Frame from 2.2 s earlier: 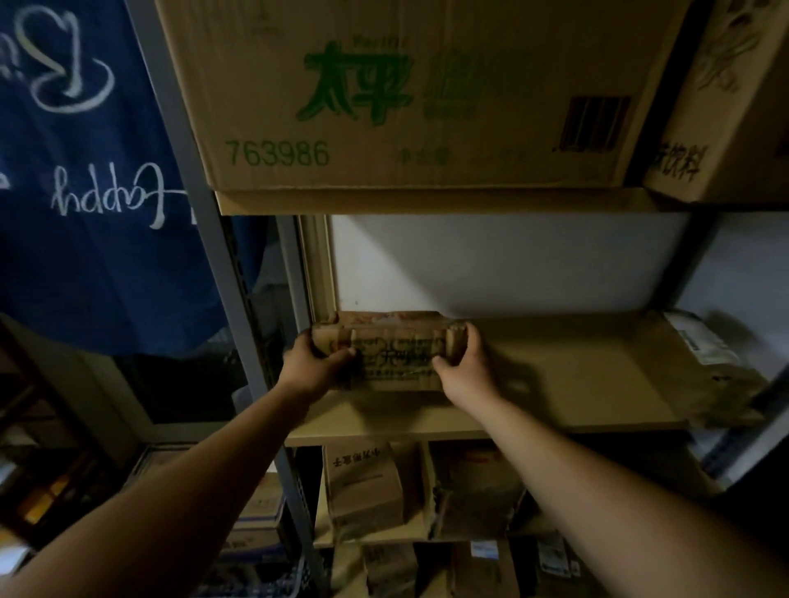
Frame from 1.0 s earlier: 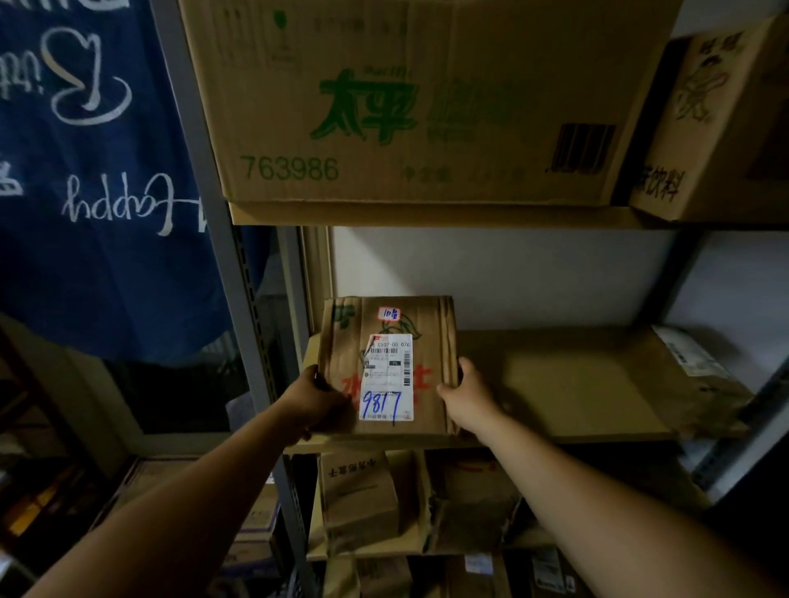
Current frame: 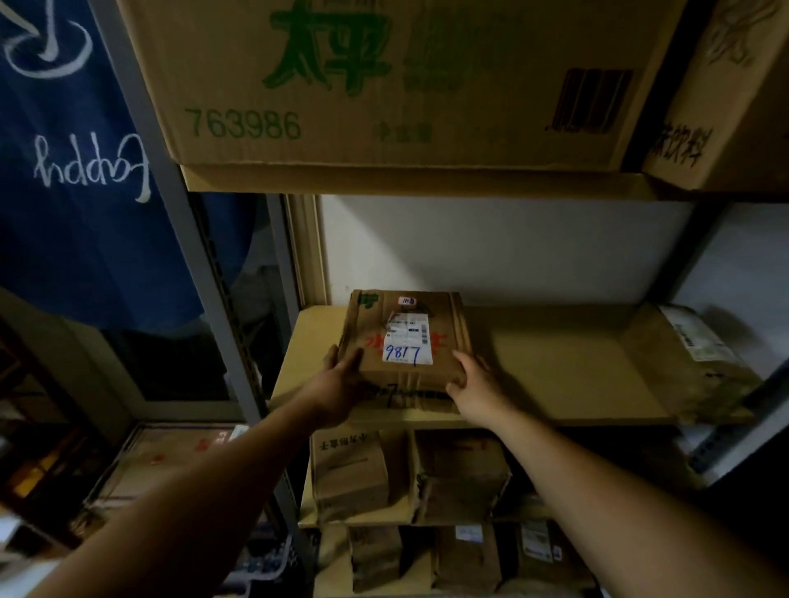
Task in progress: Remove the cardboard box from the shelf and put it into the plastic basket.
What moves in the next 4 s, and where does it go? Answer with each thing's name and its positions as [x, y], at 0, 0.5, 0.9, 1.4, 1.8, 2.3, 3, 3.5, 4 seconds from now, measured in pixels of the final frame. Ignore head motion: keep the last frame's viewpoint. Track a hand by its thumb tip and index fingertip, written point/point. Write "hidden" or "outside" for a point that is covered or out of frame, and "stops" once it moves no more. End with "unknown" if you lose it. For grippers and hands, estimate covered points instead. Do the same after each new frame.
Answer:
cardboard box marked 9817: [404, 346] [411, 361] stops
left hand: [364, 388]/[357, 340] [331, 443]/[316, 394] [327, 498]/[323, 458] [340, 508]/[325, 477] [334, 514]/[328, 493] [327, 518]/[315, 486] [323, 516]/[321, 491] [315, 513]/[322, 490] [328, 520]/[322, 492]
right hand: [446, 383]/[451, 347] [417, 426]/[415, 384] [363, 493]/[370, 460] [365, 504]/[384, 466] [370, 512]/[394, 478] [362, 504]/[388, 472] [370, 513]/[392, 482] [369, 508]/[401, 480] [352, 512]/[388, 479]

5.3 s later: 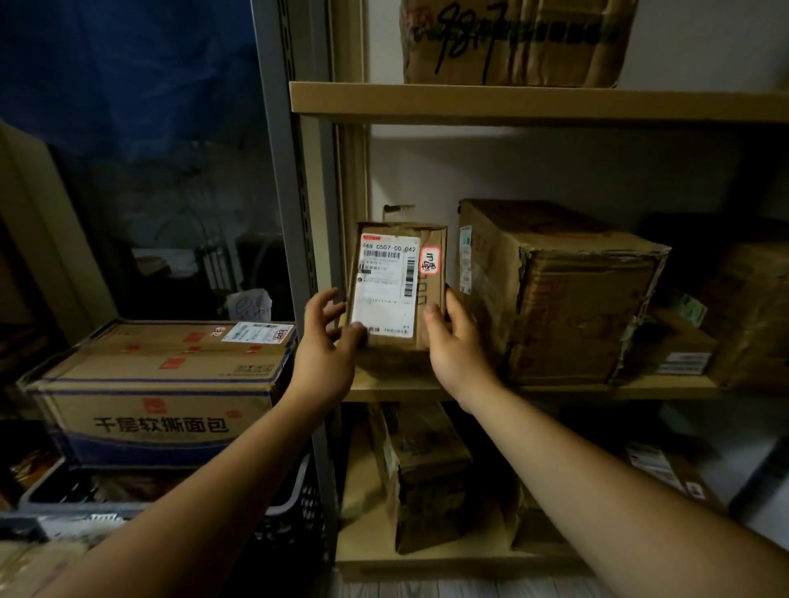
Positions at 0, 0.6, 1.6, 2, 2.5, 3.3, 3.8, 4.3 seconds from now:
small square cardboard box with white label: [397, 286] [393, 313] [387, 315] stops
large cardboard box with red print: [558, 293] [558, 293] [539, 301] [536, 294] [526, 287] [526, 301] [507, 309] [524, 294]
left hand: [358, 321]/[340, 284] [398, 312]/[365, 252] [538, 318]/[510, 273] [530, 319]/[520, 308] [499, 320]/[483, 307] [492, 280]/[465, 272] [479, 281]/[468, 280] [504, 394]/[475, 311]
right hand: [427, 305]/[439, 282] [418, 311]/[446, 279] [558, 273]/[562, 237] [569, 259]/[565, 250] [591, 239]/[594, 226] [623, 243]/[619, 250] [613, 291]/[599, 298] [624, 377]/[627, 350]

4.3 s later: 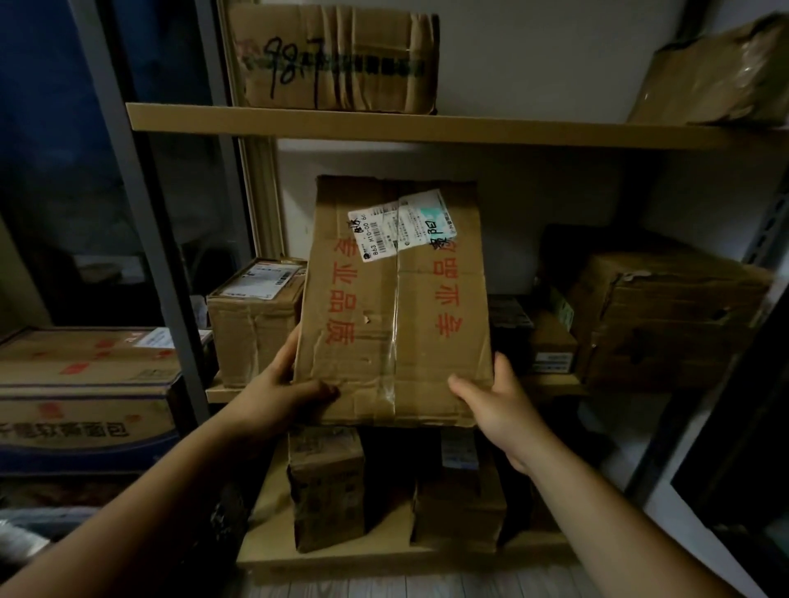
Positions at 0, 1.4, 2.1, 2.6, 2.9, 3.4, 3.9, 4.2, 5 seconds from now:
large cardboard box with red print: [394, 300] [377, 306] stops
flat cardboard box with white and blue label: [536, 338] [520, 334] [519, 324] [512, 311] [512, 313] [510, 317] [502, 323] [507, 328] [508, 341]
left hand: [333, 391]/[322, 315] [497, 362]/[498, 305] [532, 370]/[500, 325] [528, 375]/[503, 347] [533, 385]/[507, 349] [523, 374]/[501, 339] [511, 394]/[484, 363] [506, 382]/[472, 346] [518, 385]/[505, 346]
right hand: [447, 373]/[465, 350] [518, 369]/[540, 337] [543, 378]/[545, 344] [543, 383]/[543, 357] [542, 374]/[560, 343] [529, 370]/[535, 345] [541, 379]/[545, 356] [558, 384]/[568, 355] [565, 376]/[567, 346]

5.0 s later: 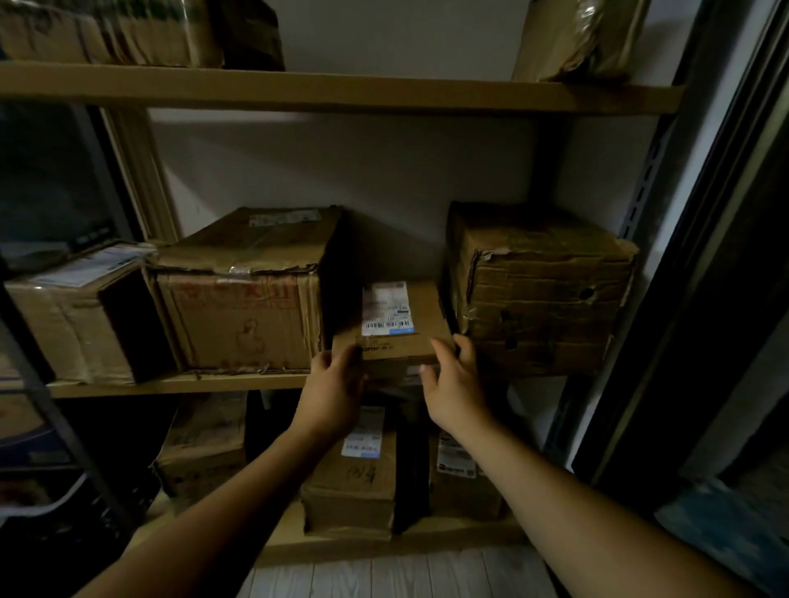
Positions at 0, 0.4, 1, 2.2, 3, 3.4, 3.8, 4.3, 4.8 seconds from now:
worn cardboard box with green label: [540, 291] [540, 291] [520, 292] [525, 274] [543, 332] [541, 341] [490, 294] [349, 237] [287, 108]
left hand: [367, 373]/[360, 331] [384, 394]/[378, 341] [504, 301]/[475, 241] [526, 293]/[495, 257] [524, 208]/[541, 210] [518, 67]/[425, 195] outside/[378, 166] unknown
right hand: [422, 362]/[433, 330] [404, 384]/[418, 339] [524, 278]/[543, 229] [569, 289]/[630, 256] [651, 212]/[734, 194] outside unknown

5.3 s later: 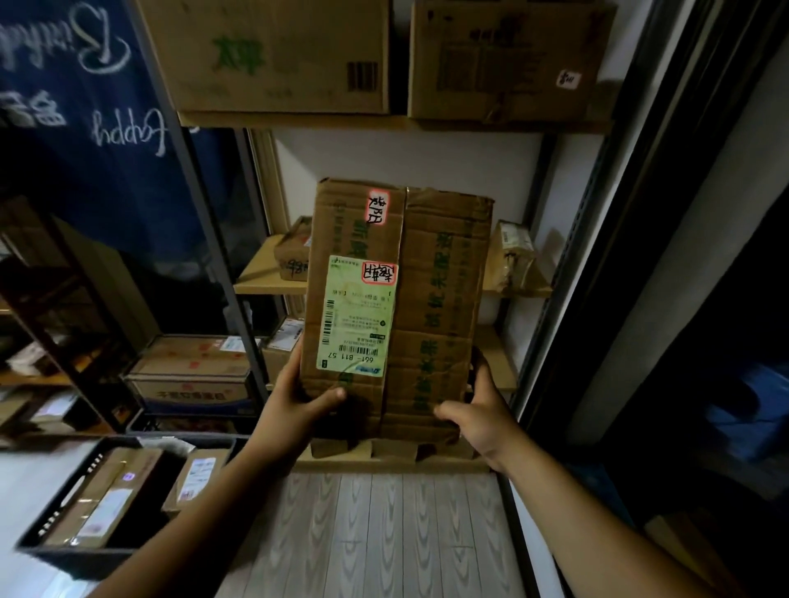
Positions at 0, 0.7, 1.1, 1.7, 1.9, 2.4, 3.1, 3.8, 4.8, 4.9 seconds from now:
worn cardboard box with green label: [394, 313] [388, 268] [379, 268] [342, 280] [327, 266] [315, 250] [170, 261] [55, 268] [30, 367] [30, 378]
left hand: [348, 391]/[328, 334] [297, 341]/[283, 293] [264, 329]/[262, 302] [201, 301]/[187, 264] [218, 298]/[192, 278] [195, 292]/[177, 260] outside outside outside outside
right hand: [430, 409]/[463, 356] [393, 381]/[444, 333] [412, 301]/[459, 285] [438, 242]/[465, 234] [439, 263]/[465, 264] [399, 319]/[419, 292] [262, 294]/[295, 269] [73, 341]/[118, 307] outside/[51, 378] outside/[51, 385]

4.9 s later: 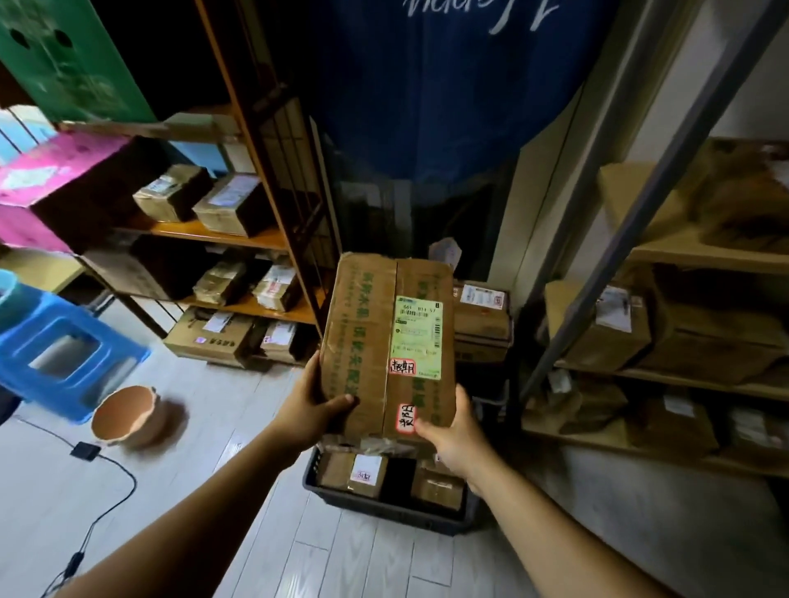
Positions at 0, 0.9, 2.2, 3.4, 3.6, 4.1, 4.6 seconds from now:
worn cardboard box with green label: [388, 353] [357, 416] [350, 413] [350, 413] [350, 413] hidden hidden
left hand: [353, 402]/[344, 354] [326, 446]/[327, 421] [392, 457]/[401, 408] [617, 426]/[604, 407] [621, 427]/[599, 405] [590, 417]/[587, 406] [577, 419]/[576, 413]
right hand: [409, 420]/[452, 378] [361, 459]/[387, 438] [489, 507]/[511, 492] [723, 447]/[724, 436] [674, 432]/[681, 418] [607, 414]/[622, 396] [610, 422]/[607, 409]

